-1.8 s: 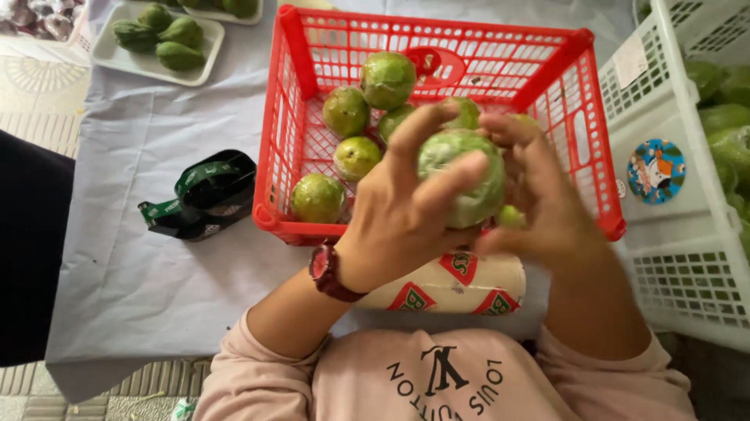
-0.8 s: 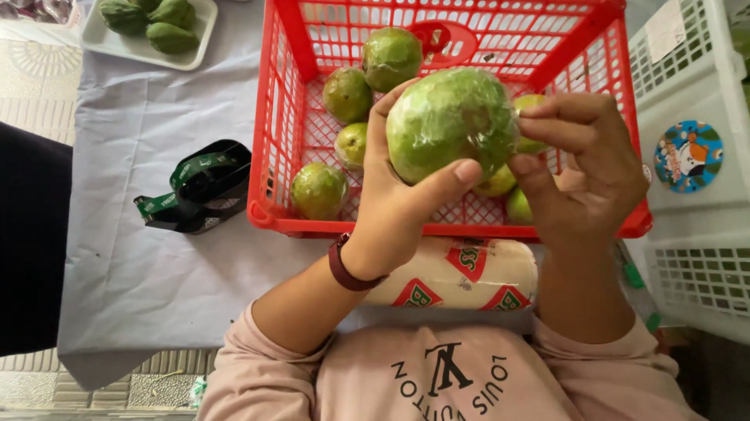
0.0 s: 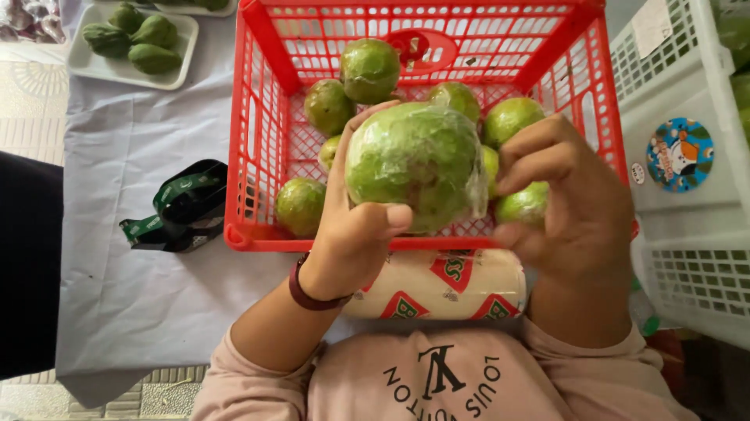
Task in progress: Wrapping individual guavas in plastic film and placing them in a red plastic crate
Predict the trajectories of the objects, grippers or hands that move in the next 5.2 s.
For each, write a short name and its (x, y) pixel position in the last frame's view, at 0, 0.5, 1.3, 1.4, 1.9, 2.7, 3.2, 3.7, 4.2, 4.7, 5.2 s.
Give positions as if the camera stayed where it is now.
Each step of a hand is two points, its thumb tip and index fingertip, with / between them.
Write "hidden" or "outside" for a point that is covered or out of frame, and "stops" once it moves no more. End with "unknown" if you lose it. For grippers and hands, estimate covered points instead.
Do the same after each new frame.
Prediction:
film-wrapped green guava: (412, 166) (422, 173) (435, 187) (439, 188) (428, 177) (472, 204) (499, 281) (484, 347) (450, 265) (436, 281) (374, 221)
left hand: (414, 216)/(394, 110) (427, 228)/(395, 117) (425, 232)/(416, 131) (421, 227)/(423, 132) (433, 228)/(398, 123) (471, 257)/(444, 146) (489, 349)/(510, 221) (466, 403)/(518, 289) (469, 315)/(463, 191) (458, 332)/(444, 152) (443, 266)/(267, 155)
right hand: (497, 227)/(514, 182) (580, 230)/(636, 203) (596, 171)/(630, 174) (539, 177)/(563, 177) (590, 165)/(566, 171) (703, 174)/(674, 170) outside/(746, 267) (599, 303)/(601, 265) (539, 231)/(546, 215) (467, 245)/(446, 230) (427, 159)/(366, 124)

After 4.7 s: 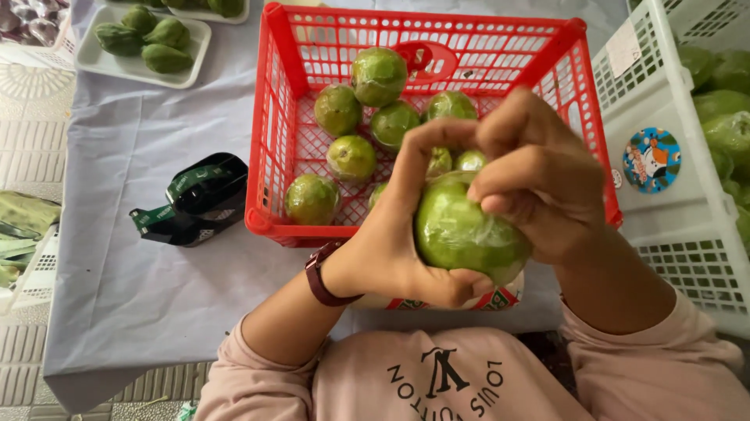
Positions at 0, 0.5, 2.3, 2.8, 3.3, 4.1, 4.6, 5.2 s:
film-wrapped green guava: (471, 229) (427, 170) (392, 130) stops
film-wrapped green guava: hidden hidden hidden (716, 124) (736, 124) (448, 138) (456, 157) (466, 171)
left hand: (484, 284)/(466, 131) (467, 229)/(336, 110) unknown
right hand: (496, 200)/(472, 195) (463, 125)/(397, 105) unknown

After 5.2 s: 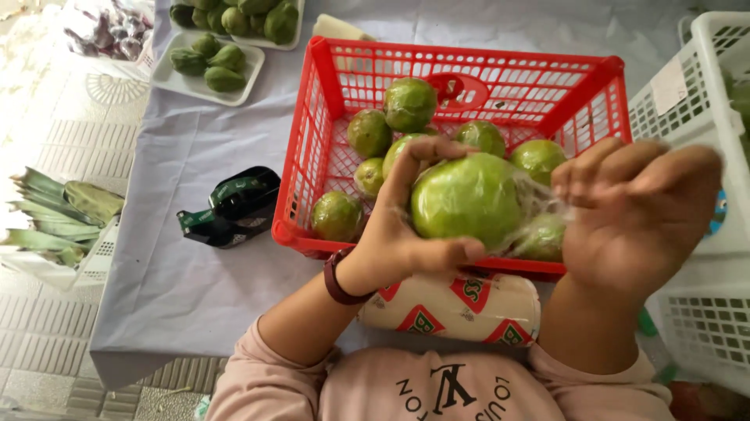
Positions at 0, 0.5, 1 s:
film-wrapped green guava: (468, 203) (489, 200) (451, 190)
left hand: (475, 251)/(454, 158) (451, 194)/(414, 133) (450, 205)/(441, 143)
right hand: (620, 195)/(641, 188) (496, 271)/(565, 147) (522, 202)/(523, 200)

